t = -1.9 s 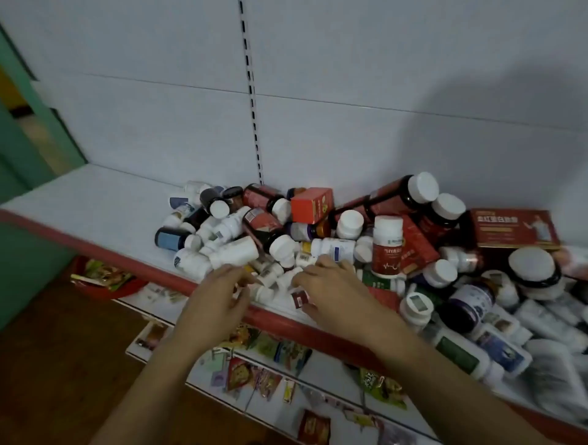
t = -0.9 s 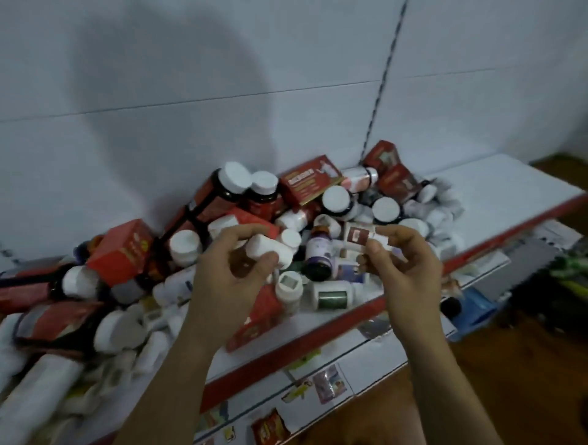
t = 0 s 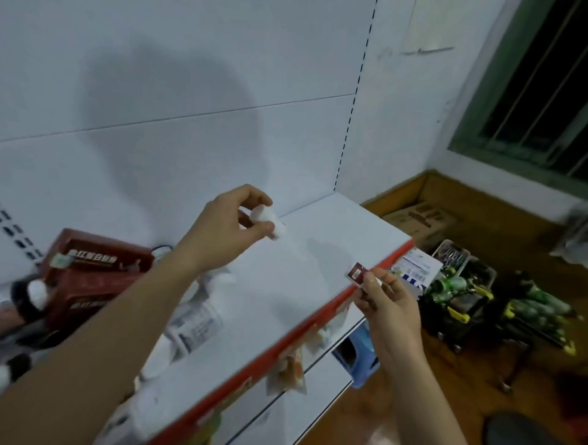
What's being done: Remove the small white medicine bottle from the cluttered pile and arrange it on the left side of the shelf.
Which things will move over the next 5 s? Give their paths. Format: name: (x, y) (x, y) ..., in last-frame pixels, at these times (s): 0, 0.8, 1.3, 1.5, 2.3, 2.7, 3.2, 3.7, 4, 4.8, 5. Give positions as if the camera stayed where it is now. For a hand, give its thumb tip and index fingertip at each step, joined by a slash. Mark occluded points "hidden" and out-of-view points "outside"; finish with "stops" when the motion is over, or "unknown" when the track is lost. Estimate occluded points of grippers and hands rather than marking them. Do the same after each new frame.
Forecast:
tiny white bottle with yellow label: (268, 221) (299, 200) (304, 200) stops
tiny white bottle with dark red label: (363, 277) (325, 192) (313, 196) stops
white jar with sticker on lid: (196, 326) (196, 326) (196, 326) (196, 326) (196, 326) (158, 385) (117, 318) outside outside hidden hidden
white jar with printed label: hidden hidden hidden (230, 294) (212, 305) (202, 311) (223, 265) (104, 256) outside hidden hidden
left hand: (275, 225)/(271, 206) (305, 201)/(302, 193) (305, 216)/(304, 187) (292, 228)/(289, 215) outside (160, 425)/(162, 369) (75, 329)/(50, 298) outside unknown
right hand: (366, 274)/(365, 273) (329, 190)/(327, 181) (326, 201)/(317, 180) (334, 208)/(325, 188) (198, 349)/(150, 332) (191, 336)/(179, 301) (218, 248)/(221, 249) (121, 238)/(110, 246) outside unknown

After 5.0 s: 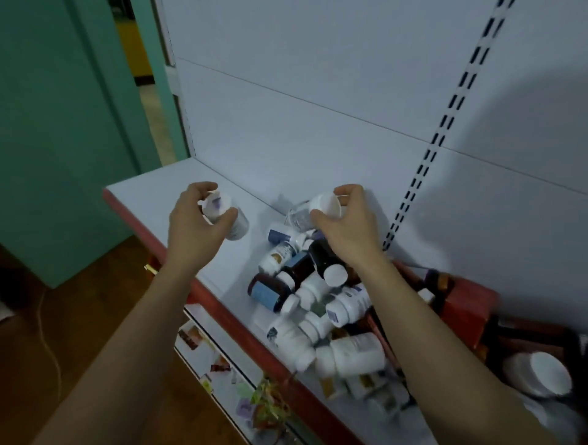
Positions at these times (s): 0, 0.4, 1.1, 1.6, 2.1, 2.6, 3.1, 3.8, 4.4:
white jar with sticker on lid: (225, 216) (241, 199) (257, 203) stops
white jar with printed label: (313, 212) (278, 202) stops
white bottle with blue and yellow label: (283, 236) (283, 236) (291, 213) (299, 189) outside hidden hidden hidden hidden
white bottle with orange and green label: (308, 230) (302, 224) (295, 217) (365, 213) hidden hidden hidden hidden hidden
left hand: (233, 208)/(215, 187) (246, 203)/(240, 190) (270, 246)/(285, 233) (295, 198)/(299, 170) outside unknown
right hand: (314, 210)/(334, 189) (273, 203)/(277, 190) (301, 228)/(313, 221) (376, 232)/(388, 214) unknown

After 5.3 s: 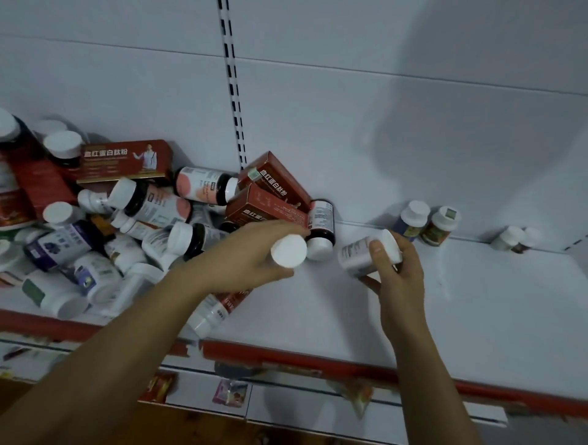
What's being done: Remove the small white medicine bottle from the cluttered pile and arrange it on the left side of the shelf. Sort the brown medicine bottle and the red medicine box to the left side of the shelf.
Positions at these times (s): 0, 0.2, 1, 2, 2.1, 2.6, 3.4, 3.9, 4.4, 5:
white jar with printed label: (288, 250) (258, 223) outside outside outside outside outside outside hidden hidden
white jar with printed label: (369, 253) (353, 235) outside outside outside outside outside outside hidden hidden
white bottle with gold emblem label: outside outside outside outside outside outside outside outside outside (358, 323)
left hand: (294, 271)/(310, 232) (256, 221)/(248, 192) outside outside outside outside outside outside outside (369, 276)/(398, 297)
right hand: (375, 242)/(383, 233) (370, 228)/(372, 219) outside outside outside outside outside outside outside outside

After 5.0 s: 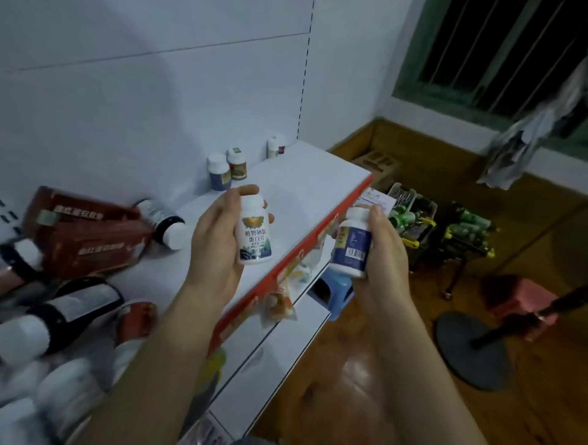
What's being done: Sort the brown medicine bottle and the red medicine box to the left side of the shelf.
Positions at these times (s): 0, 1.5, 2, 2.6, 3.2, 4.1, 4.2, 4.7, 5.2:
white bottle with gold emblem label: (253, 229) (229, 183) stops
white bottle with blue and yellow label: (352, 242) hidden (248, 172) stops
dark bottle with pink and white label: (60, 317) (60, 317) (74, 308) (47, 309) hidden hidden hidden hidden hidden
dark bottle with pink and white label: (162, 223) (162, 223) (159, 218) (154, 176) outside hidden hidden hidden hidden
left hand: (236, 193)/(258, 192) (173, 216)/(169, 198) (74, 316)/(32, 308) (70, 288)/(9, 303) unknown
right hand: (368, 209)/(350, 211) (253, 173)/(241, 163) (186, 230)/(154, 220) (168, 170)/(167, 144) outside unknown

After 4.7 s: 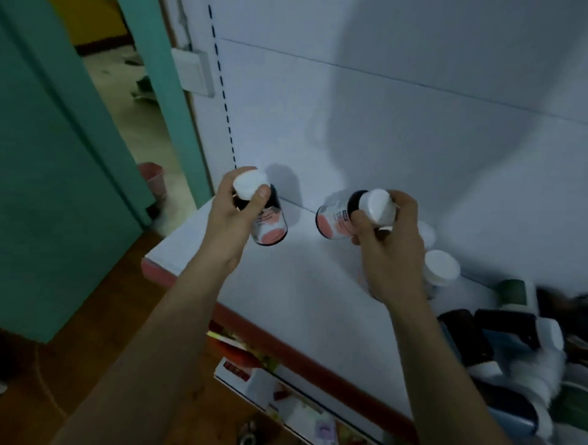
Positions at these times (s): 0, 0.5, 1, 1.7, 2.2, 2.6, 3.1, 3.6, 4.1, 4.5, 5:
dark bottle with pink and white label: (261, 207) (301, 197) stops
dark bottle with pink and white label: (355, 214) (332, 206) (337, 205) stops
brown bottle with light blue label: (517, 330) (517, 330) (517, 330) (523, 326) outside outside hidden hidden outside outside outside
brown bottle with light blue label: (469, 341) (469, 341) (469, 341) outside outside outside hidden hidden outside outside outside
left hand: (265, 186)/(257, 173) (309, 193)/(293, 166) (355, 251)/(360, 246) (526, 357)/(542, 311) outside outside unknown
right hand: (356, 212)/(380, 195) (329, 207)/(341, 173) (459, 347)/(490, 330) outside outside unknown

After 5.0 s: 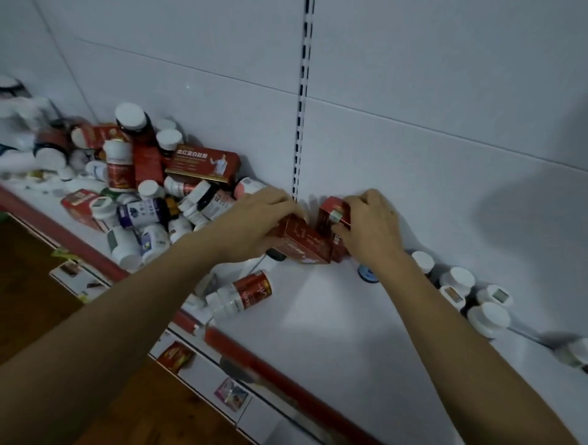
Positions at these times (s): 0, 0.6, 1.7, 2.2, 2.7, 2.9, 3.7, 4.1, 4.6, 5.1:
white jar with sticker on lid: (18, 105) (18, 105) (18, 105) (18, 105) (18, 105) (18, 105) (10, 103) (1, 98) stops
white jar with printed label: (5, 115) (5, 115) (5, 115) (5, 115) (5, 115) (5, 115) (6, 124) (14, 125) stops
red medicine box: (300, 240) (124, 198) outside outside (31, 102) (39, 107) (43, 108) (43, 108) (43, 108) hidden
red medicine box with sticker: (335, 223) (210, 187) outside outside outside outside outside outside hidden hidden
white bottle with green label: (73, 131) (73, 131) (73, 131) (73, 131) (73, 131) (73, 131) (73, 131) (73, 131) (58, 114) (41, 95)
white bottle with blue picture label: (40, 147) (40, 147) (40, 147) (40, 147) (40, 147) (40, 147) (40, 147) (39, 140) (36, 130) (17, 110)
left hand: (287, 239)/(303, 212) (28, 187)/(40, 183) outside outside outside outside outside outside (59, 130)/(70, 130) (37, 104)/(44, 90)
right hand: (335, 225)/(347, 204) (217, 195)/(239, 192) outside outside outside outside outside/(5, 108) (6, 119)/(14, 118) (20, 127)/(32, 118) outside

